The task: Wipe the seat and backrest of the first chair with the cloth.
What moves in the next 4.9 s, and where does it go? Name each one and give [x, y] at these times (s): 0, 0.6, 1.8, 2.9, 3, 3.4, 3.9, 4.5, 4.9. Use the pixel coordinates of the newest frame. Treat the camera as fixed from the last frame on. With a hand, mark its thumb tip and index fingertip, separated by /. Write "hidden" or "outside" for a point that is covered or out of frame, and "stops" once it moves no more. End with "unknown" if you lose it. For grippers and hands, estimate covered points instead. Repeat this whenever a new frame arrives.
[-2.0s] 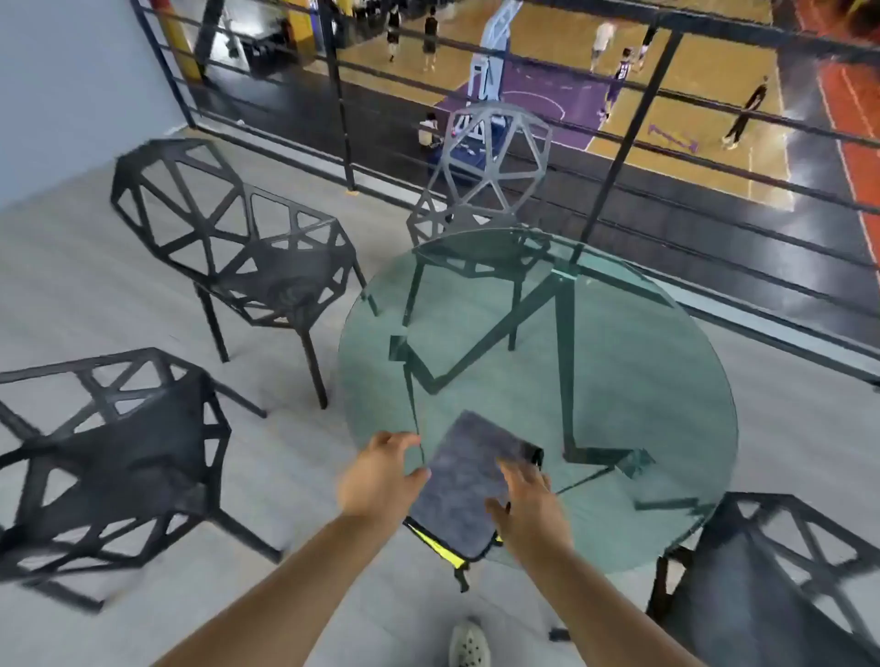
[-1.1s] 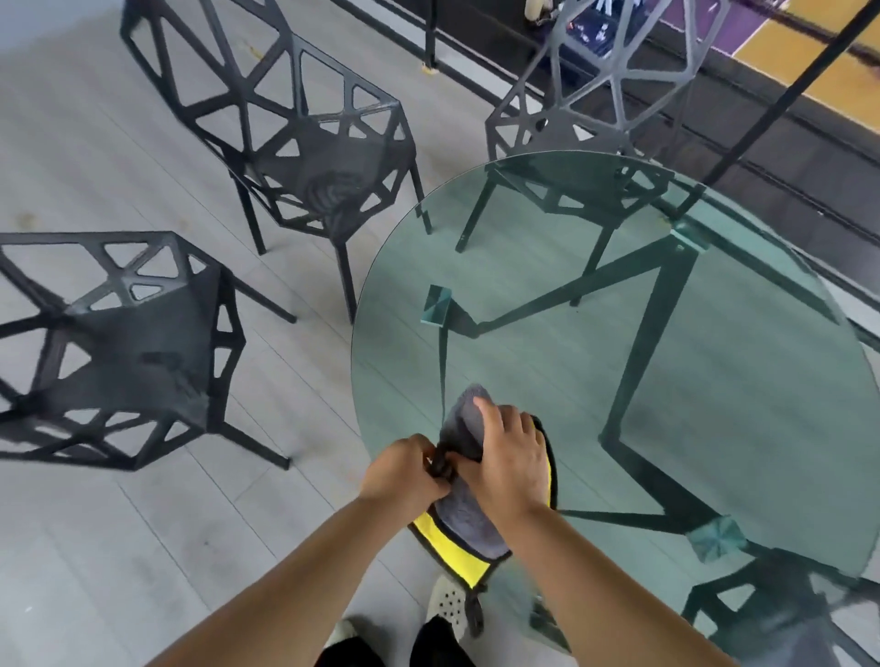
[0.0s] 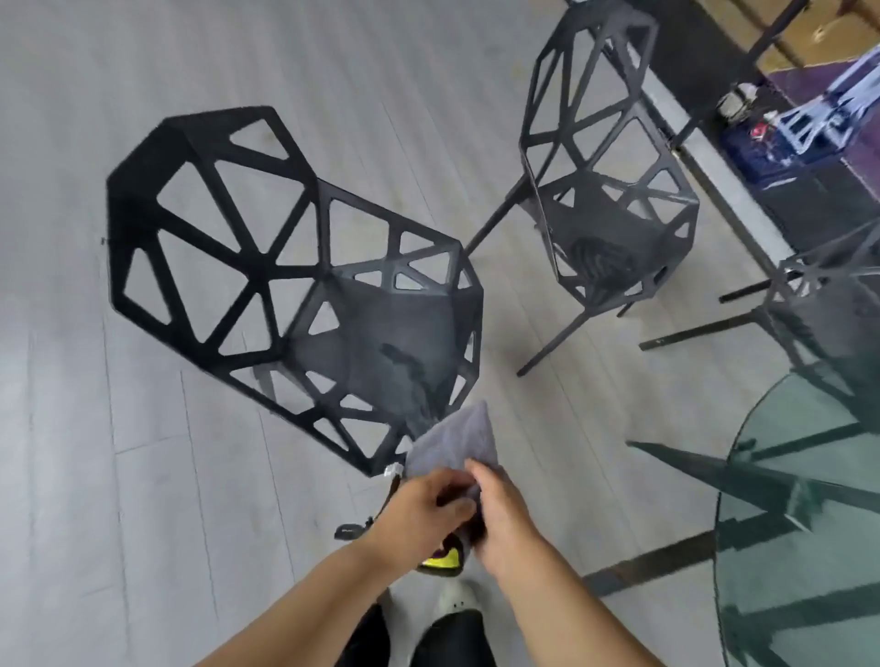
gray and yellow cloth: [448, 474] [426, 406] [424, 344] [391, 333] [381, 339] [334, 400] [354, 311] [297, 336] [321, 301]
left hand: [468, 500]/[484, 482] [386, 485]/[374, 447] [338, 487]/[307, 475] [335, 464]/[305, 438] [335, 465]/[304, 439] [273, 426]/[262, 422] [242, 414]/[243, 423] [240, 422]/[245, 422] [244, 430]/[247, 421]
right hand: [461, 465]/[454, 463] [405, 461]/[407, 426] [397, 362]/[394, 333] [358, 358]/[361, 319] [351, 365]/[348, 327] [314, 431]/[297, 403] [328, 333]/[324, 300] [285, 357]/[265, 334] [294, 324]/[290, 289]

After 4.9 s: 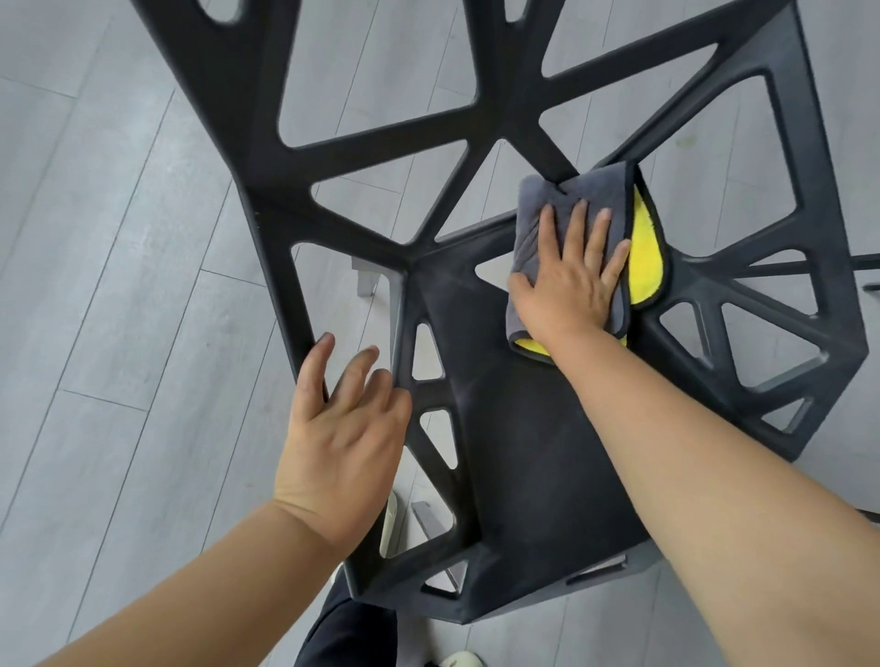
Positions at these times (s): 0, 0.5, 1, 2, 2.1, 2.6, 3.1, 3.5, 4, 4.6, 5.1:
gray and yellow cloth: [586, 259] [492, 301] [483, 427] [532, 274] [562, 273] [668, 354] [721, 469] [603, 337] [547, 379] [464, 381] [442, 544]
left hand: [361, 436]/[374, 420] [370, 415]/[373, 424] [376, 413]/[375, 412] [376, 410]/[372, 412] [373, 413]/[369, 414] [350, 426]/[369, 427] [365, 429]/[367, 438] [367, 431]/[376, 432] [367, 416]/[384, 421] [333, 412]/[367, 368] [341, 416]/[310, 346]
right hand: [518, 271]/[550, 207] [433, 319]/[439, 255] [433, 463]/[407, 398] [494, 299]/[490, 244] [524, 286]/[525, 231] [628, 369]/[630, 314] [662, 480]/[689, 429] [525, 343]/[558, 290] [508, 397]/[498, 351] [422, 398]/[416, 347] [407, 602]/[380, 554]

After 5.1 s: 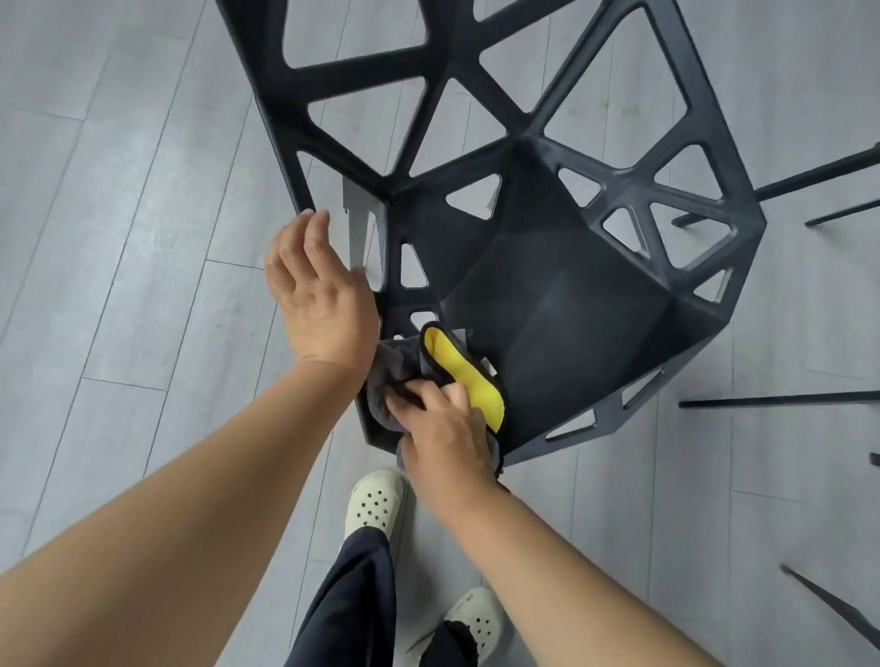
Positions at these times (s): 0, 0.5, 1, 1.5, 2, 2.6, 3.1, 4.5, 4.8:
gray and yellow cloth: [435, 392] [444, 386] [473, 366] [441, 450] [610, 399] [552, 455] [658, 392] [456, 438] [384, 395]
left hand: [343, 275]/[315, 216] [351, 368]/[344, 338] [362, 393]/[373, 364] [370, 394]/[386, 374] [369, 396]/[378, 377] [506, 431]/[500, 368] [535, 444]/[541, 362] [299, 291]/[260, 223] [288, 193]/[299, 188]
right hand: [410, 441]/[384, 402] [399, 393]/[397, 354] [451, 360]/[454, 318] [427, 497]/[411, 441] [603, 416]/[609, 366] [555, 477]/[554, 440] [670, 390]/[667, 364] [440, 448]/[439, 392] [368, 374]/[378, 328]

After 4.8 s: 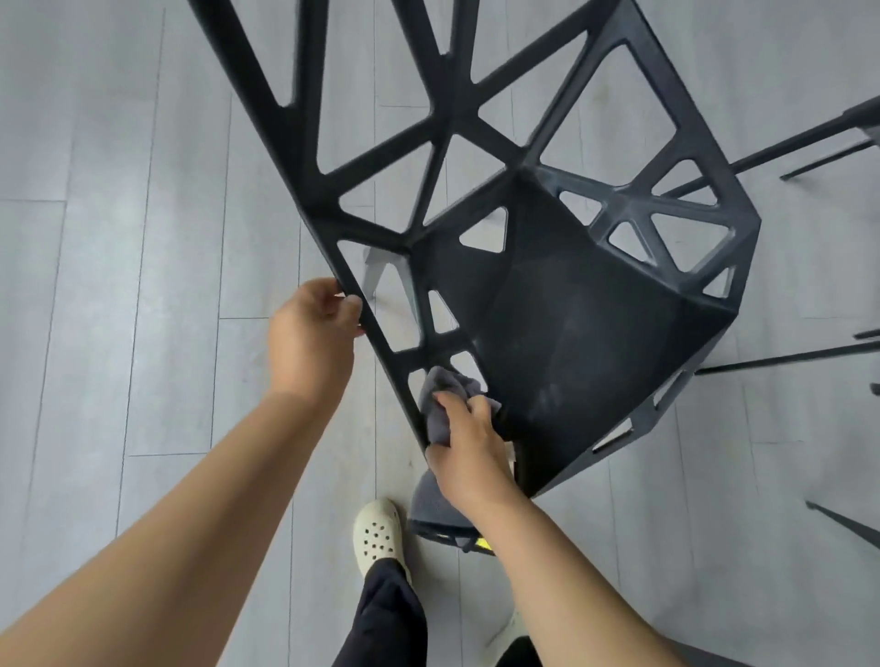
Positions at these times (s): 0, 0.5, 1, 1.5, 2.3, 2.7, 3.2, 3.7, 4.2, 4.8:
gray and yellow cloth: [454, 451] [444, 278] [434, 344] [447, 369] [356, 344] [307, 189] outside outside outside outside
left hand: [343, 294]/[347, 283] [346, 294]/[349, 289] [347, 294]/[347, 291] [348, 295]/[348, 292] [181, 12]/[236, 14] outside outside outside outside outside
right hand: [436, 435]/[434, 388] [439, 258]/[442, 216] [418, 355]/[411, 318] [433, 359]/[423, 325] [353, 310]/[366, 258] [321, 134]/[335, 73] outside outside outside outside

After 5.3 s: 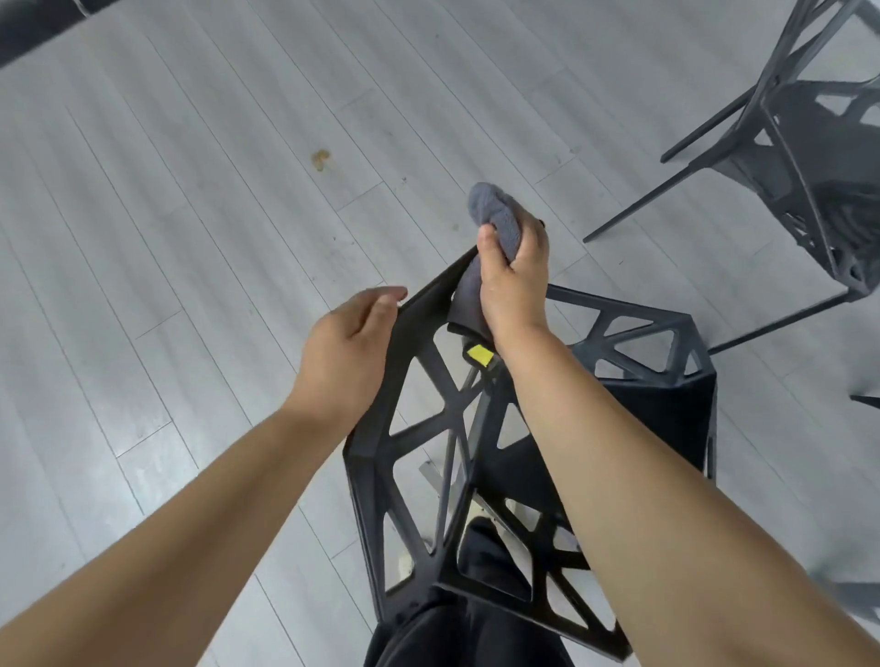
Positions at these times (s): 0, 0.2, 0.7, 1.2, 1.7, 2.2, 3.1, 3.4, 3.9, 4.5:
gray and yellow cloth: [485, 271] [439, 304] [468, 269] [491, 279] [512, 294] [476, 314] [442, 431] [466, 442] [413, 479] [447, 462]
left hand: [383, 297]/[412, 301] [430, 279]/[444, 300] [418, 300]/[419, 252] [414, 309]/[442, 253] [416, 307]/[439, 254] [409, 305]/[432, 262] [407, 308]/[442, 275] [406, 310]/[441, 274] stops
right hand: [481, 229]/[503, 209] [415, 296]/[454, 243] [470, 252]/[491, 226] [499, 267]/[520, 249] [521, 280]/[556, 273] [493, 287]/[514, 272] [465, 411]/[458, 383] [488, 435]/[491, 402] [402, 498]/[391, 440] [466, 457]/[445, 436]

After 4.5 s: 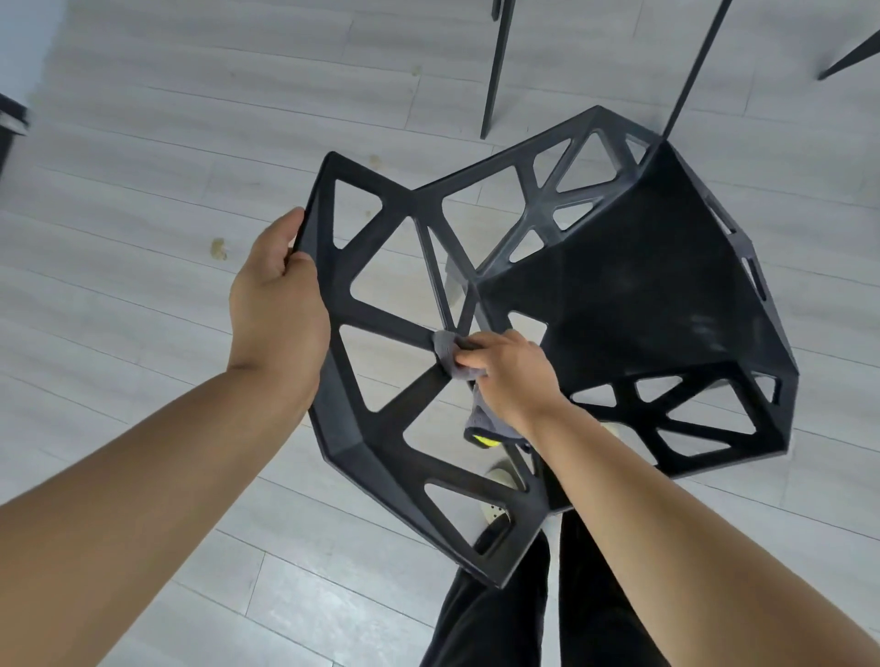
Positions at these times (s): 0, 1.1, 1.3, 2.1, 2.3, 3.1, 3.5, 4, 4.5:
gray and yellow cloth: [478, 388] [533, 601] [516, 404] [486, 335] [474, 355] [403, 252] [368, 202] [416, 247] [504, 169]
left hand: [288, 260]/[296, 205] [287, 261]/[298, 199] [291, 258]/[299, 200] [295, 240]/[300, 183] [296, 239]/[297, 180] [294, 246]/[284, 179] [306, 269]/[275, 174] [422, 121]/[429, 100] [475, 156]/[454, 118]
right hand: [492, 371]/[459, 367] [507, 547]/[455, 497] [501, 374]/[489, 323] [478, 279]/[478, 272] [456, 301]/[447, 287] [412, 194]/[392, 196] [372, 190]/[368, 155] [423, 179]/[411, 165] [515, 144]/[506, 132]

